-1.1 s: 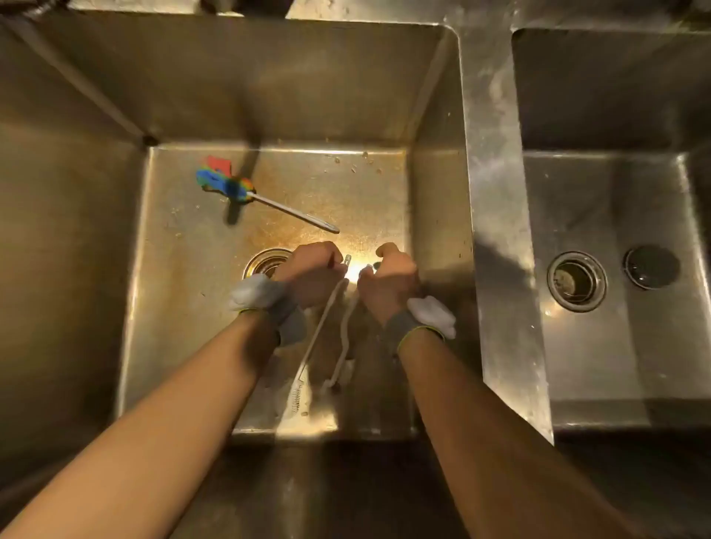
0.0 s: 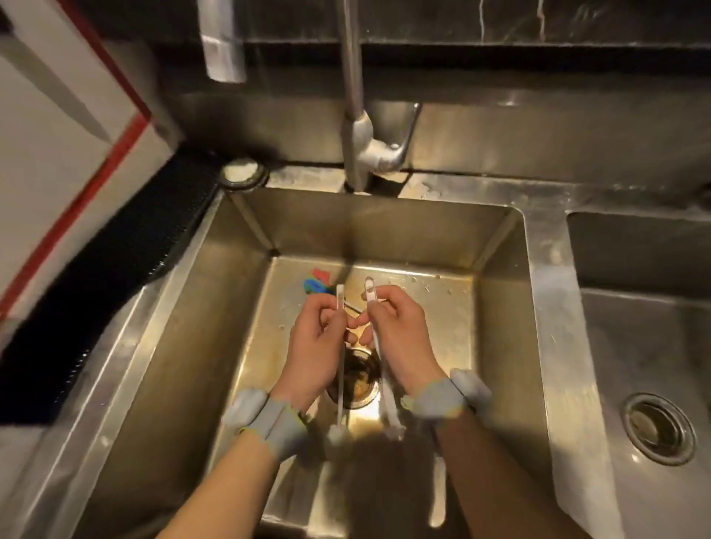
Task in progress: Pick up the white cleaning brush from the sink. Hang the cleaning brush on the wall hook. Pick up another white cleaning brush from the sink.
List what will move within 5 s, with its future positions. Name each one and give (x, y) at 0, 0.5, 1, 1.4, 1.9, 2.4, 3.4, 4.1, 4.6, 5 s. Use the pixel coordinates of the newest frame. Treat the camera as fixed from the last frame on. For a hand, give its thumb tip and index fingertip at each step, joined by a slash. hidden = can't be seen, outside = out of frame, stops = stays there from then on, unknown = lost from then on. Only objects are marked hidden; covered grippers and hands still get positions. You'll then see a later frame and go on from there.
straight white cleaning brush: (341, 367) outside hidden hidden hidden hidden outside outside stops
white cleaning brush with bent handle: (381, 361) outside hidden hidden hidden hidden hidden hidden hidden hidden
left hand: (341, 313)/(345, 310) outside unknown
right hand: (371, 306)/(360, 301) outside unknown

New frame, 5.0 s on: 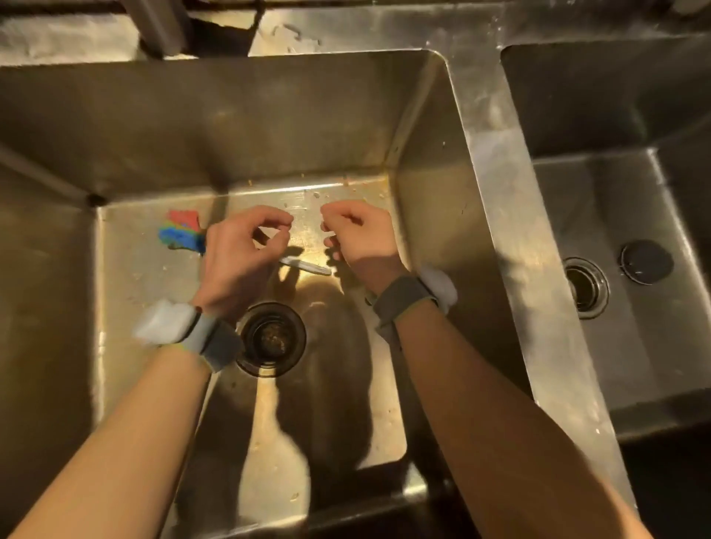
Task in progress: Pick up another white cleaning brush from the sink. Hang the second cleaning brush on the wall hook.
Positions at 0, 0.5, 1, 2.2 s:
rainbow-headed brush with white handle: (242, 248) (249, 246) (75, 194) hidden
left hand: (287, 227)/(297, 218) (301, 251)/(308, 257) outside unknown
right hand: (326, 216)/(319, 219) (343, 249)/(333, 242) outside unknown

